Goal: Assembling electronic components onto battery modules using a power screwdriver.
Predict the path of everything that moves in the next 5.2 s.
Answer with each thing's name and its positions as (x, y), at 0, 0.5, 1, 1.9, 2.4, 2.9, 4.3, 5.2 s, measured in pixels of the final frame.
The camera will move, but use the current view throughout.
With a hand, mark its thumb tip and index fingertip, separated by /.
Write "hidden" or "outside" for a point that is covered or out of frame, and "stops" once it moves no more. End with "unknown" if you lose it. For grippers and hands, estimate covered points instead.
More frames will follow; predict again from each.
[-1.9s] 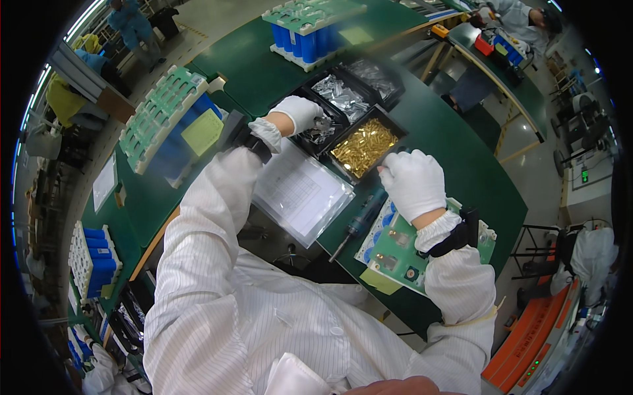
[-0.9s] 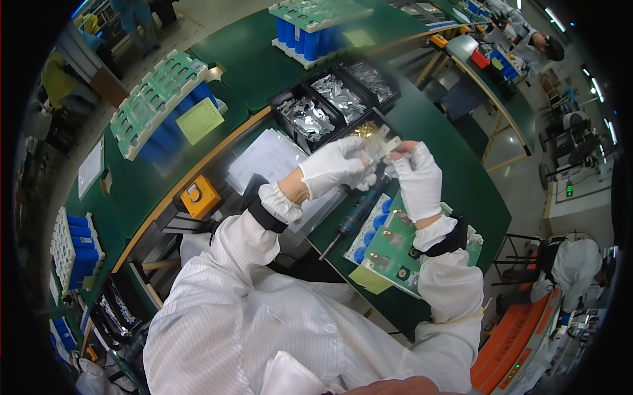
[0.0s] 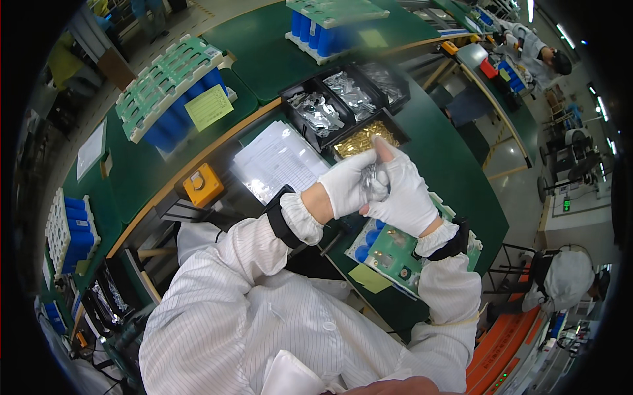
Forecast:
stack of silver metal strips: (375, 181) (374, 178) (375, 187) (380, 186) (402, 184) (432, 241) (415, 225) (417, 220)
left hand: (371, 147)/(384, 160) (369, 142)/(386, 163) (378, 157)/(389, 165) (379, 180)/(387, 178) (401, 182)/(411, 178) (442, 233)/(443, 243) (428, 238)/(427, 237) (414, 218)/(427, 214)
right hand: (365, 199)/(380, 140) (366, 202)/(377, 145) (366, 202)/(374, 156) (373, 197)/(377, 161) (426, 197)/(430, 188) (457, 233)/(462, 227) (441, 236)/(444, 232) (435, 252)/(439, 246)

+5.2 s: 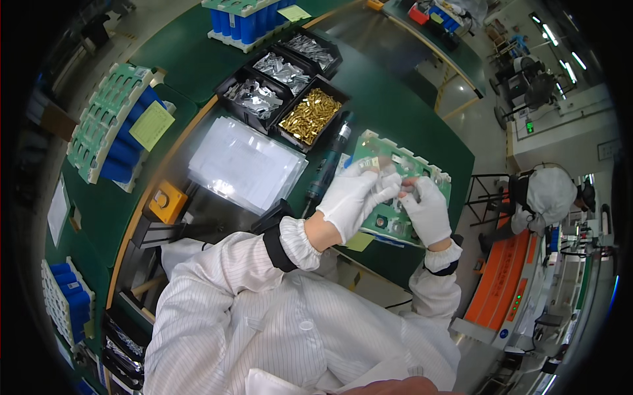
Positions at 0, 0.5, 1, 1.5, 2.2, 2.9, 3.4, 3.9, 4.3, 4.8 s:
stack of silver metal strips: (376, 168) (362, 163) (370, 172) (388, 184) (376, 174) (395, 192) stops
left hand: (373, 167)/(384, 160) (364, 164)/(372, 158) (377, 169)/(384, 167) (399, 189)/(396, 190) (383, 190)/(390, 170) (404, 203)/(405, 199) (394, 201)/(405, 189) (400, 202)/(406, 196) stops
right hand: (404, 194)/(407, 188) (397, 189)/(400, 182) (400, 203)/(402, 198) (406, 200)/(413, 194) (410, 219)/(410, 216) (411, 213)/(419, 206) (442, 194)/(443, 192) (429, 205)/(433, 199) (445, 206)/(447, 203) (432, 214)/(437, 209)

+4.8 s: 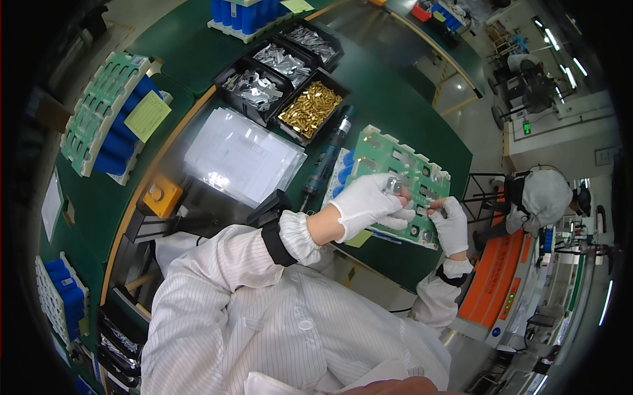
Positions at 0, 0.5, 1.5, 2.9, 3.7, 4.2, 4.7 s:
flat silver metal tab: hidden hidden hidden (326, 38) (389, 100) hidden hidden
flat silver metal tab: hidden hidden hidden hidden (320, 128) (380, 174) (383, 183)
left hand: (405, 197)/(408, 197) (398, 177)/(404, 180) (274, 97)/(274, 93) (276, 99)/(274, 96) (328, 122)/(337, 127) (363, 171)/(371, 172) (363, 180)/(372, 180)
right hand: (431, 212)/(436, 207) (436, 209)/(440, 202) (332, 46)/(332, 45) (335, 36)/(339, 40) (399, 106)/(385, 90) (578, 133)/(577, 114) unknown

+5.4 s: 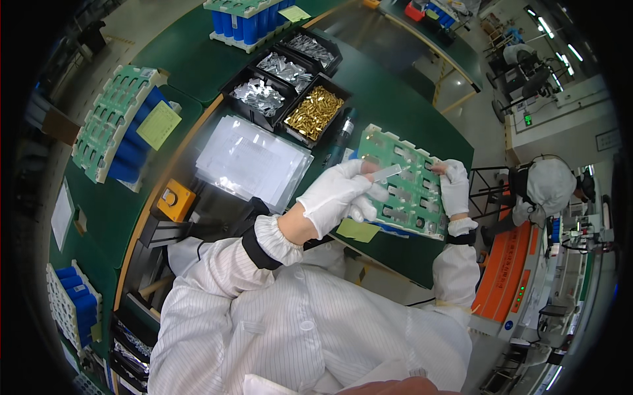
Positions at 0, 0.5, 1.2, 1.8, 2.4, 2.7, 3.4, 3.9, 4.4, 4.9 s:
flat silver metal tab: (387, 173) (411, 218) (428, 223) (426, 223) (424, 224) (424, 224) hidden hidden hidden hidden
paper sheet in clear plastic sleeve: (254, 162) (254, 162) (254, 162) (256, 164) (262, 161) (401, 95) (404, 169) stops
left hand: (370, 176)/(378, 174) (402, 212)/(401, 218) (306, 195)/(313, 187) (237, 194)/(248, 179) (246, 168)/(245, 165) (332, 126)/(353, 110) (313, 193)/(317, 178) (116, 197)/(119, 195) (110, 172)/(111, 175) (108, 169)/(107, 170)
right hand: (442, 174)/(437, 170) (403, 224)/(416, 213) (434, 226)/(436, 221) (431, 227)/(438, 215) (467, 219)/(467, 213) (518, 238)/(515, 228) (340, 130)/(341, 123) (331, 141)/(346, 143) (333, 140)/(342, 140) (333, 140)/(341, 141)

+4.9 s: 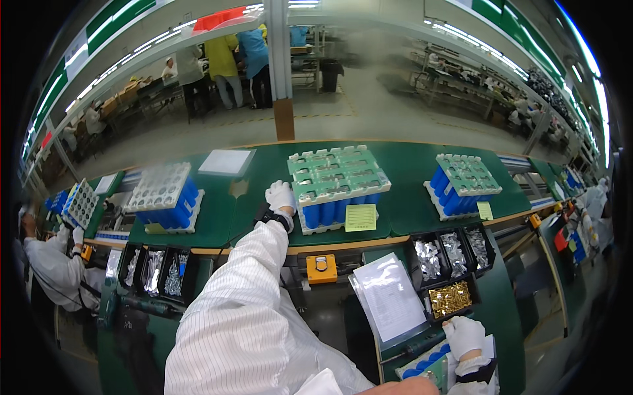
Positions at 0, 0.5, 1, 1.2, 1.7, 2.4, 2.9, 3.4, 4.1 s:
left hand: (291, 189)/(288, 189) (286, 177)/(287, 177) (291, 182)/(289, 177) (290, 182)/(287, 177) (279, 176)/(278, 171) (269, 212)/(278, 193) (269, 211)/(276, 195) (280, 179)/(277, 174) (279, 178)/(276, 173)

